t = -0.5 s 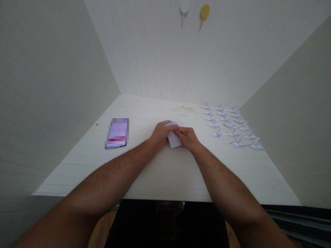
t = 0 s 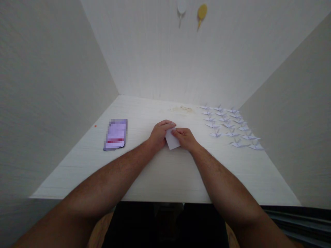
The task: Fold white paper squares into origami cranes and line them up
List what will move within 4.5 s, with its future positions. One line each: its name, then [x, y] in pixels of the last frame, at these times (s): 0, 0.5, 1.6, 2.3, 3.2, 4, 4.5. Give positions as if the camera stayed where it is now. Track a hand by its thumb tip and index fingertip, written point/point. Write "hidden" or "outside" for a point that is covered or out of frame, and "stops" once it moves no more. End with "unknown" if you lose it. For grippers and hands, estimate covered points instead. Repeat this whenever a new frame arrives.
white paper square: [172, 139] [172, 140] [175, 133] [175, 129] [175, 126] [176, 131] [176, 133]
left hand: [177, 125]/[173, 125] [176, 125]/[173, 126] [175, 126]/[173, 125] [173, 124]/[172, 125] [169, 119]/[169, 121] [177, 126]/[174, 127] [178, 126]/[175, 128]
right hand: [171, 130]/[176, 139] [170, 130]/[176, 139] [176, 126]/[177, 129] [179, 125]/[181, 127] [183, 121]/[181, 126] [178, 124]/[178, 126] [178, 125]/[179, 127]

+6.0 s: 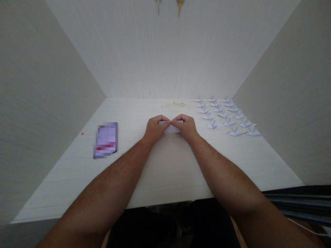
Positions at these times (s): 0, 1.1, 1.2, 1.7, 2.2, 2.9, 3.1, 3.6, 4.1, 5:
white paper square: [171, 127] [171, 131] [172, 130] [173, 123] [173, 128] [173, 126] [172, 124] [173, 121] [170, 120] [173, 122]
left hand: [170, 122]/[170, 123] [173, 122]/[171, 125] [173, 122]/[170, 125] [167, 119]/[166, 122] [172, 122]/[170, 124] [169, 120]/[167, 123] [168, 120]/[166, 122] [166, 118]/[165, 120] [164, 116]/[163, 118] [170, 122]/[170, 120]
right hand: [171, 121]/[173, 123] [170, 121]/[173, 123] [172, 120]/[174, 123] [180, 115]/[184, 119] [172, 121]/[175, 122] [176, 116]/[175, 119] [176, 115]/[175, 121] [179, 114]/[181, 118] [177, 116]/[176, 116] [173, 117]/[173, 116]

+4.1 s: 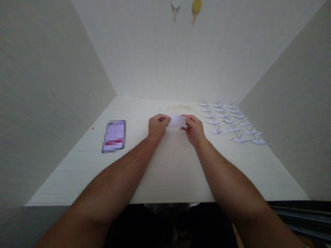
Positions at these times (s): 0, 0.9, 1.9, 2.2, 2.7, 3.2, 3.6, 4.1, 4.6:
left hand: [171, 117]/[170, 119] [177, 123]/[176, 122] [177, 123]/[176, 123] [177, 124]/[177, 123] [178, 124]/[177, 122] [175, 122]/[174, 122] [174, 123]/[173, 123] [174, 122]/[173, 123] [171, 121]/[171, 122]
right hand: [184, 118]/[183, 118] [180, 119]/[179, 117] [180, 119]/[180, 119] [181, 119]/[180, 119] [180, 119]/[180, 120] [179, 120]/[180, 122] [181, 119]/[180, 122] [180, 119]/[180, 123] [178, 121]/[179, 125]

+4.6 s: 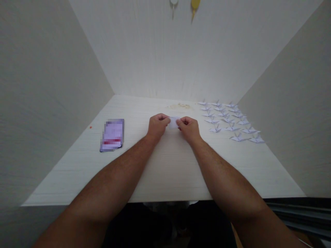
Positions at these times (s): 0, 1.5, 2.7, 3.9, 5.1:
white paper square: [174, 123] [174, 121] [172, 130] [173, 130] [172, 124]
left hand: [170, 120]/[170, 121] [175, 121]/[175, 116] [176, 122]/[174, 123] [175, 122]/[174, 125] [170, 115]/[171, 120]
right hand: [176, 120]/[177, 124] [177, 122]/[176, 127] [175, 125]/[176, 131] [176, 125]/[177, 130] [176, 121]/[178, 125]

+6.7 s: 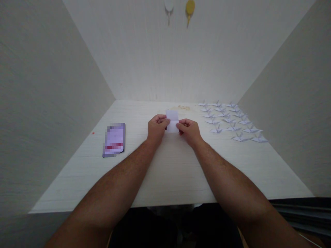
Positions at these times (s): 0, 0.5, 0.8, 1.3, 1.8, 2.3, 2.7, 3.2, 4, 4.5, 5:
white paper square: [172, 121] [173, 122] [172, 124] [174, 124] [176, 125] [175, 126] [176, 128] [175, 132] [180, 126] [181, 127] [177, 127]
left hand: [170, 120]/[167, 118] [175, 121]/[172, 121] [173, 120]/[170, 120] [170, 121]/[171, 122] [172, 123]/[171, 120] [168, 124]/[169, 121] [172, 124]/[169, 122] [176, 126]/[175, 126] [174, 125]/[172, 127] [176, 124]/[174, 124] [171, 121]/[169, 124]
right hand: [176, 123]/[177, 124] [173, 125]/[177, 128] [173, 125]/[178, 128] [180, 125]/[179, 124] [181, 122]/[181, 121] [185, 126]/[182, 124] [179, 126]/[180, 122] [179, 123]/[180, 125] [184, 119]/[184, 121] [184, 120]/[184, 121] [185, 117]/[184, 125]

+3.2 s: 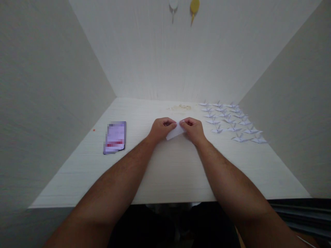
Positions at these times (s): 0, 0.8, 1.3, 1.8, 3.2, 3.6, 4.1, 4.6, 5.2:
white paper square: [176, 131] [180, 125] [182, 126] [178, 125] [173, 118] [172, 118] [170, 119] [176, 125] [177, 125]
left hand: [177, 125]/[176, 125] [175, 123]/[173, 126] [177, 123]/[175, 123] [172, 120]/[170, 123] [173, 120]/[171, 121] [173, 120]/[171, 118] [175, 120]/[171, 116] [172, 126]/[177, 117] [171, 123]/[173, 120]
right hand: [180, 122]/[181, 124] [185, 118]/[185, 120] [185, 119]/[185, 121] [186, 116]/[185, 124] [179, 127]/[174, 123] [183, 124]/[179, 117] [178, 124]/[175, 122] [182, 123]/[182, 121] [188, 122]/[187, 122]

